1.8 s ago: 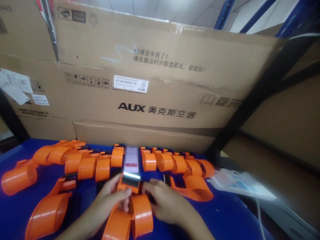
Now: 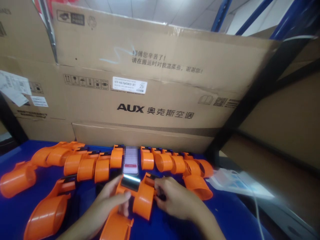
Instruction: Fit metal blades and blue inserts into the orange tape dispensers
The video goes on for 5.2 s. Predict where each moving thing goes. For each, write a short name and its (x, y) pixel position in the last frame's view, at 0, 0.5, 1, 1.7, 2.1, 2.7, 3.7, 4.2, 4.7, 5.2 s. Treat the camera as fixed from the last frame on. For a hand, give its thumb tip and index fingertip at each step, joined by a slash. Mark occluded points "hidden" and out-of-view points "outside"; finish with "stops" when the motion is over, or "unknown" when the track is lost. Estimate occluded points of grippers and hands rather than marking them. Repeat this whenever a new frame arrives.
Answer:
orange tape dispenser: (118, 217) (119, 219) (119, 219) (120, 216) (123, 216) (122, 215) (121, 215) (119, 223) (110, 216) (98, 206)
orange tape dispenser: (144, 198) (142, 202) (142, 205) (142, 205) (142, 205) (142, 205) (142, 205) (140, 207) (139, 210) (155, 200)
small blue insert: hidden hidden hidden (152, 176) (152, 182) (136, 188) (132, 182) (130, 192) (110, 178) (111, 177)
left hand: (130, 190)/(132, 178) (131, 193)/(132, 179) (132, 191)/(132, 178) (131, 188)/(128, 174) (133, 188)/(132, 179) (130, 183)/(129, 176) (130, 187)/(128, 170) (129, 216)/(138, 174) (112, 179)/(125, 165) (95, 165)/(112, 163)
right hand: (159, 196)/(160, 196) (157, 202)/(146, 184) (158, 202)/(154, 193) (157, 178)/(152, 167) (150, 180)/(141, 171) (140, 187)/(140, 187) (142, 191)/(137, 178) (133, 199)/(135, 183) (134, 198)/(129, 187) (151, 202)/(143, 191)

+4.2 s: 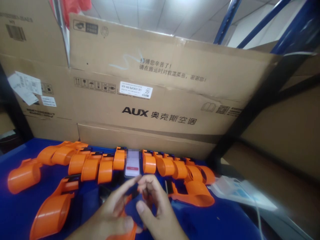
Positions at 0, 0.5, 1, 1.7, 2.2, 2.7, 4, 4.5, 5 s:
orange tape dispenser: (124, 223) (113, 217) (102, 207) (130, 217) (123, 215) (115, 212) (145, 211) (141, 211) (125, 195)
orange tape dispenser: (143, 210) (141, 212) (157, 204) (160, 204) (158, 207) stops
small blue insert: (134, 193) (114, 180) (114, 178) (115, 176) (106, 173) (97, 169) (122, 186) (120, 185) hidden
translucent blue plastic cover: hidden hidden hidden hidden hidden (158, 187) (145, 184) (142, 185) (143, 199)
left hand: (134, 217)/(141, 177) (116, 180)/(128, 168) (99, 166)/(116, 164) (120, 178)/(126, 174) unknown
right hand: (137, 200)/(139, 185) (137, 200)/(132, 189) (153, 205)/(146, 194) (166, 181)/(170, 195) outside (166, 193)/(163, 190) (151, 190)/(146, 178) (147, 194)/(143, 178) (141, 220)/(148, 178)

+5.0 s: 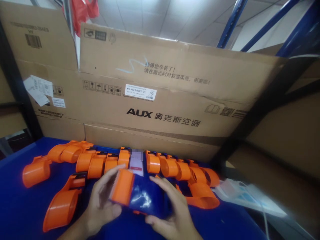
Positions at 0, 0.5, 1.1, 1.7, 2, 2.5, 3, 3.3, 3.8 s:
orange tape dispenser: (131, 192) (140, 181) (137, 188) (139, 183) (128, 174) (137, 195) (144, 216) (147, 217) (147, 222)
orange tape dispenser: (162, 206) (162, 206) (162, 206) (162, 206) (151, 205) (170, 219) stops
translucent blue plastic cover: (148, 197) (142, 198) (154, 194) (156, 172) (143, 166) hidden hidden hidden hidden
left hand: (119, 207)/(119, 168) (128, 192)/(120, 176) (127, 206)/(125, 165) (135, 208)/(136, 176) (126, 180)/(124, 164) (134, 203)/(136, 179) outside/(149, 206) (139, 212)/(145, 191) (85, 202)/(86, 180)
right hand: (145, 217)/(152, 177) (145, 204)/(148, 188) (152, 210)/(163, 177) (154, 191)/(150, 173) (147, 203)/(144, 195) (163, 205)/(159, 207) (156, 194)/(157, 202) (162, 182)/(162, 192) (170, 180)/(168, 193)

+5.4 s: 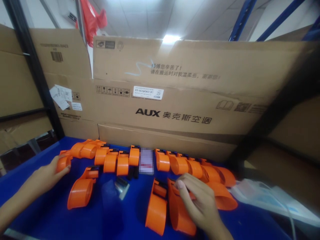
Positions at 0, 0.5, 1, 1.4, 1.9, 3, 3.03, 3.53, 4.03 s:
orange tape dispenser: (157, 209) (157, 209) (157, 209) (157, 209) (157, 209) (157, 209) (157, 209) (159, 188) (168, 207)
orange tape dispenser: (181, 211) (182, 212) (183, 208) (185, 204) stops
orange tape dispenser: (63, 162) (101, 167) (177, 208) (154, 184) (140, 179) (130, 167) (129, 166) (129, 166) (132, 170)
left hand: (68, 163)/(67, 157) (99, 188)/(97, 160) (166, 231)/(167, 183) (156, 170)/(159, 169) (140, 165)/(144, 169) (129, 155)/(131, 158) (128, 153)/(130, 157) (130, 153)/(131, 156) (133, 155)/(134, 157)
right hand: (179, 181)/(178, 193) (179, 182)/(173, 169) (192, 171)/(182, 167) (188, 171)/(177, 162) (159, 226)/(154, 186) (167, 220)/(157, 186) (160, 226)/(152, 188) (146, 211)/(144, 206) (127, 198)/(122, 195)

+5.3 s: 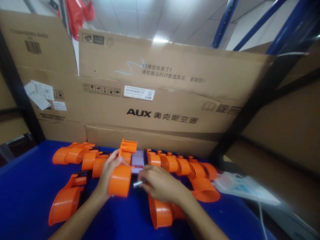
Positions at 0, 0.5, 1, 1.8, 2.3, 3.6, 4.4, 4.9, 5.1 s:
orange tape dispenser: (122, 173) (123, 175) (132, 187) (133, 198) (132, 201) (134, 201) (114, 177) (117, 180) (118, 181)
metal blade: (138, 183) (150, 173) (161, 162) (159, 161) (158, 161) (146, 159) (123, 144) (126, 146) (128, 147)
left hand: (123, 155)/(125, 153) (126, 158)/(126, 156) (134, 167)/(133, 154) (136, 168)/(133, 159) (134, 168)/(131, 161) (136, 166)/(134, 162) (117, 150)/(117, 149) (121, 152)/(121, 152) (122, 153)/(122, 151)
right hand: (143, 184)/(142, 184) (136, 191)/(141, 182) (152, 159)/(160, 164) unknown

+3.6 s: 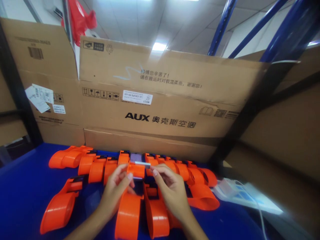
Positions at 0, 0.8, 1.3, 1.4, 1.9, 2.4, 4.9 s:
orange tape dispenser: (129, 208) (110, 181) (113, 185) (114, 186) (114, 188) (134, 211) (130, 216)
metal blade: (142, 163) (120, 148) (123, 150) (125, 151) (125, 151) (137, 165) (135, 169)
black plastic blade clip: hidden hidden hidden hidden (141, 165) (141, 170) (135, 174)
left hand: (133, 171)/(131, 166) (114, 153)/(114, 153) (118, 156)/(118, 156) (119, 157)/(120, 155) (120, 158)/(120, 155) (136, 177)/(134, 166) (138, 179)/(137, 175)
right hand: (153, 170)/(150, 171) (134, 186)/(129, 179) (126, 191)/(126, 188) (127, 193)/(127, 191) (144, 172)/(139, 169) (146, 176)/(140, 169) (189, 209)/(187, 206)

